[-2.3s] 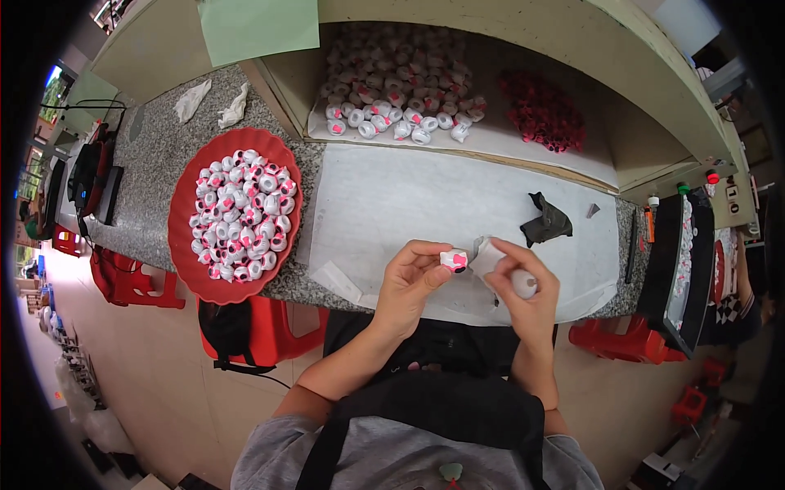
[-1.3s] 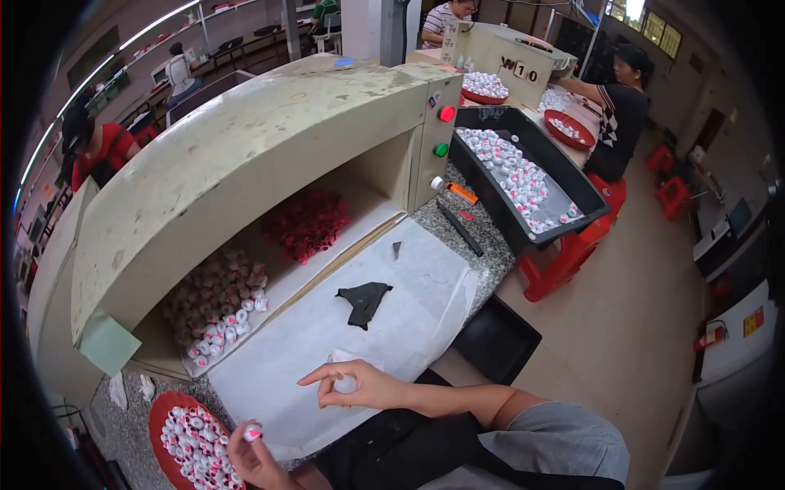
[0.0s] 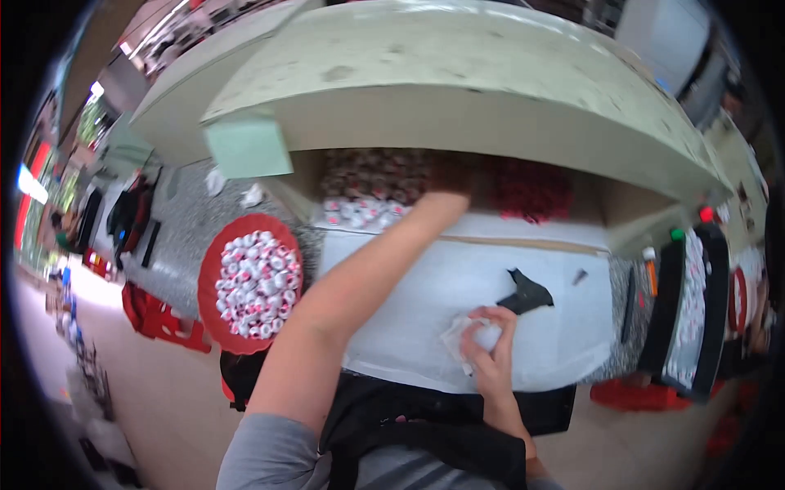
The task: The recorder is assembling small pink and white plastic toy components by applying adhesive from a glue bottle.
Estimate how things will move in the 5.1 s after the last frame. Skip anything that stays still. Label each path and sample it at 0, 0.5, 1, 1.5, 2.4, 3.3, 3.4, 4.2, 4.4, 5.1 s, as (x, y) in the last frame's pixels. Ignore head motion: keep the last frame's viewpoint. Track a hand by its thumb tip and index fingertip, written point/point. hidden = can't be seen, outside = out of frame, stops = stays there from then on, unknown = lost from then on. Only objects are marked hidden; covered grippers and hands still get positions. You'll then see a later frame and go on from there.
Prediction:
translucent glue bottle: (487, 334) (535, 337) (531, 365) (479, 397) (476, 401) (475, 402) (477, 404) (535, 329) (543, 253) (519, 247)
white and pink toy body: hidden (473, 254) (442, 331) (444, 341) (443, 341) (450, 347) (450, 348) (406, 314) (402, 310) (415, 314)
left hand: (475, 170)/(472, 164) (477, 276)/(482, 267) (429, 345)/(434, 313) (429, 353)/(432, 322) (428, 354)/(432, 323) (436, 361)/(440, 330) (438, 362)/(440, 334) (405, 330)/(399, 301) (400, 325)/(392, 295) (405, 327)/(401, 299)
right hand: (470, 344)/(487, 312) (531, 341)/(539, 319) (527, 376)/(553, 345) (452, 410)/(501, 391) (447, 410)/(493, 396) (451, 406)/(493, 398) (452, 404)/(493, 397) (521, 333)/(545, 318) (533, 261)/(538, 240) (492, 248)/(495, 238)

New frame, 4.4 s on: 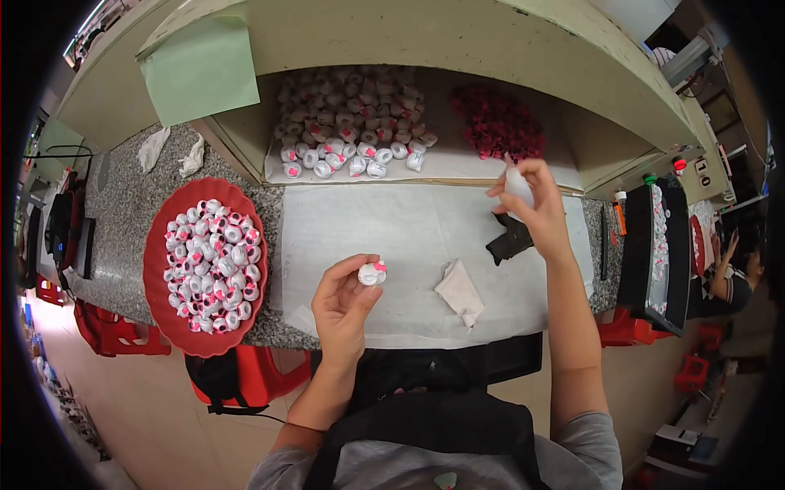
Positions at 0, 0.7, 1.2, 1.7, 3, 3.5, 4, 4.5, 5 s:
translucent glue bottle: (518, 187) (492, 183) (495, 291) (483, 298) (467, 303) (470, 311) (467, 310) (468, 308) (521, 300)
white and pink toy body: (372, 273) (382, 276) (409, 283) (424, 297) (429, 300) (428, 304) (428, 304) (424, 302) (271, 275)
small pink and black insert: hidden (462, 172) (443, 291) (431, 307) (436, 304) (432, 310) (430, 310) (428, 309) (276, 279)
left hand: (380, 291)/(363, 259) (387, 293)/(374, 261) (414, 301)/(405, 268) (418, 308)/(422, 288) (414, 316)/(424, 290) (421, 318)/(424, 291) (419, 318)/(421, 290) (418, 316)/(420, 294) (276, 285)/(261, 269)
right hand: (508, 196)/(511, 174) (462, 187)/(463, 175) (454, 292)/(458, 282) (442, 307)/(445, 297) (429, 311)/(436, 287) (433, 315)/(426, 285) (431, 314)/(425, 285) (427, 314)/(423, 285) (492, 299)/(493, 267)

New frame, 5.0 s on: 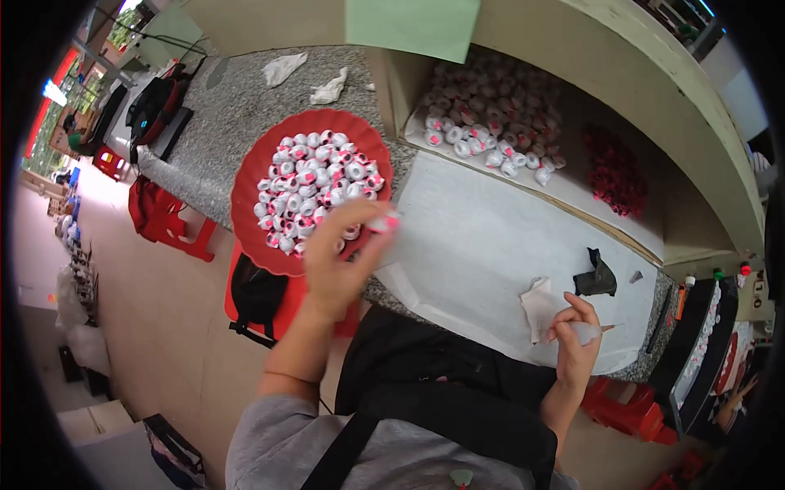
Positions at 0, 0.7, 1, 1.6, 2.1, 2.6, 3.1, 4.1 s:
translucent glue bottle: (583, 332) (585, 339) (585, 323) (605, 353) (566, 374) stops
white and pink toy body: (542, 176) (571, 185) (582, 189) (519, 290) (515, 299) stops
left hand: (382, 234)/(378, 212) (552, 156)/(551, 155) (575, 193)/(586, 177) (514, 305)/(521, 273) (508, 316)/(516, 280) (510, 317)/(517, 281) (512, 321)/(522, 285) (509, 319)/(526, 292)
right hand: (559, 322)/(569, 293) (568, 334)/(591, 307) (577, 332)/(586, 306) (597, 366)/(621, 341) (534, 393)/(578, 367) (540, 387)/(581, 372) (544, 385)/(583, 373) (520, 382)/(577, 373)

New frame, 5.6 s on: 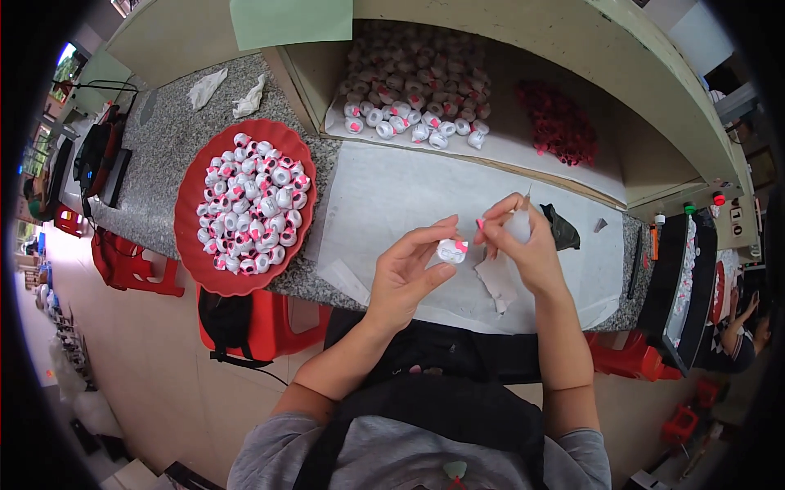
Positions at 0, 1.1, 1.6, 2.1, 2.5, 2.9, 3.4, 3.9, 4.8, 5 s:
translucent glue bottle: (518, 225) (522, 281) (513, 274) (509, 285) (500, 292) (503, 292) (502, 290) (503, 296) (482, 283) (483, 274)
white and pink toy body: (453, 250) (454, 256) (461, 265) (454, 267) (463, 285) (463, 287) (462, 286) (461, 286) (443, 278) (272, 213)
small pink and black insert: (481, 224) (472, 278) (462, 274) (455, 277) (465, 294) (465, 295) (465, 292) (464, 294) (449, 284) hidden
left hand: (450, 267)/(448, 226) (452, 271)/(453, 240) (454, 281)/(460, 254) (451, 285)/(451, 252) (452, 302)/(461, 273) (453, 295)/(457, 279) (450, 293)/(460, 274) (449, 298)/(460, 273) (436, 294)/(437, 273) (292, 222)/(269, 193)
right hand: (489, 225)/(491, 222) (484, 278)/(490, 271) (475, 276)/(482, 269) (475, 281)/(488, 267) (461, 300)/(465, 266) (461, 302)/(466, 272) (463, 296)/(463, 270) (462, 298)/(463, 267) (444, 290)/(444, 258) (450, 280)/(454, 232)

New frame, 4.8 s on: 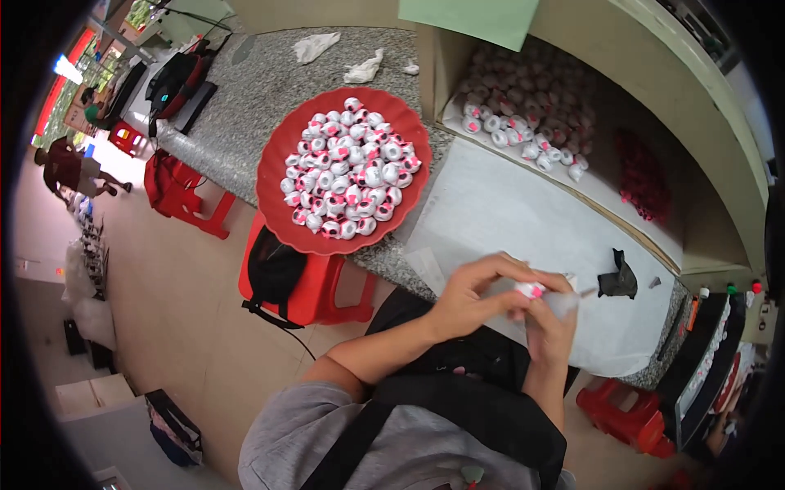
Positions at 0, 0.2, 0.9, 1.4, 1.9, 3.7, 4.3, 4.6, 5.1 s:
translucent glue bottle: (561, 303) (560, 296) (607, 315) (636, 321) (596, 351) (588, 359) (599, 339) (637, 241) (634, 166)
white and pink toy body: (530, 289) (392, 180) hidden hidden hidden hidden hidden hidden hidden
white and pink toy body: (575, 171) (575, 171) (585, 180) (547, 268) (538, 277) (545, 293) (519, 263) (484, 228) (491, 232)
left hand: (521, 301)/(529, 282) (407, 195)/(396, 160) (581, 188)/(592, 180) (534, 267)/(547, 257) (532, 293)/(537, 260) (539, 311)/(551, 279) (516, 281)/(524, 250) (483, 246)/(479, 210) (492, 250)/(489, 217)
right hand: (528, 300)/(532, 272) (532, 293)/(546, 250) (605, 324)/(610, 292) (635, 323)/(645, 310) (572, 360)/(609, 343) (560, 364)/(601, 355) (580, 338)/(613, 339) (623, 247)/(634, 237) (633, 175)/(634, 159)

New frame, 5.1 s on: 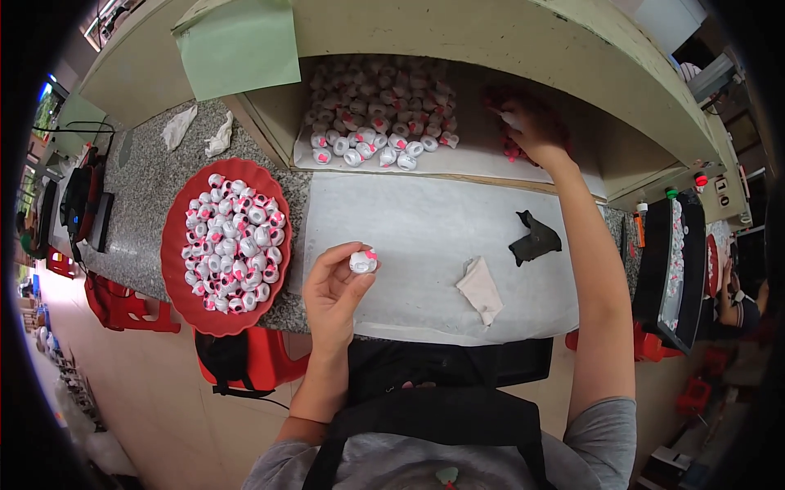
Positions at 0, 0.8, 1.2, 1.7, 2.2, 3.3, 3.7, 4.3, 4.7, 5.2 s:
translucent glue bottle: (513, 119) (494, 293) (490, 294) (483, 309) (487, 319) (489, 315) (490, 319) (475, 298) (516, 299) (552, 290)
white and pink toy body: (363, 261) (432, 291) (435, 292) (445, 306) (447, 318) (449, 309) (455, 314) hidden hidden hidden
white and pink toy body: (449, 140) (449, 140) (449, 140) (449, 140) (449, 140) (449, 140) (449, 140) (449, 140) (450, 179) (449, 246)
small pink and black insert: hidden (443, 305) (439, 300) (448, 314) (450, 325) (453, 316) (460, 320) hidden hidden hidden
left hand: (372, 277)/(356, 247) (431, 305)/(432, 280) (434, 307)/(433, 285) (432, 321)/(436, 292) (438, 328)/(442, 312) (439, 324)/(443, 297) (442, 329)/(446, 307) (257, 263)/(230, 245) (446, 131)/(450, 119) (453, 264)/(454, 236)
right hand: (514, 129)/(510, 113) (453, 306)/(458, 296) (450, 302)/(458, 292) (440, 323)/(442, 284) (445, 331)/(449, 305) (452, 321)/(449, 290) (451, 328)/(452, 294) (452, 306)/(456, 253) (511, 306)/(517, 281) (550, 299)/(559, 266)

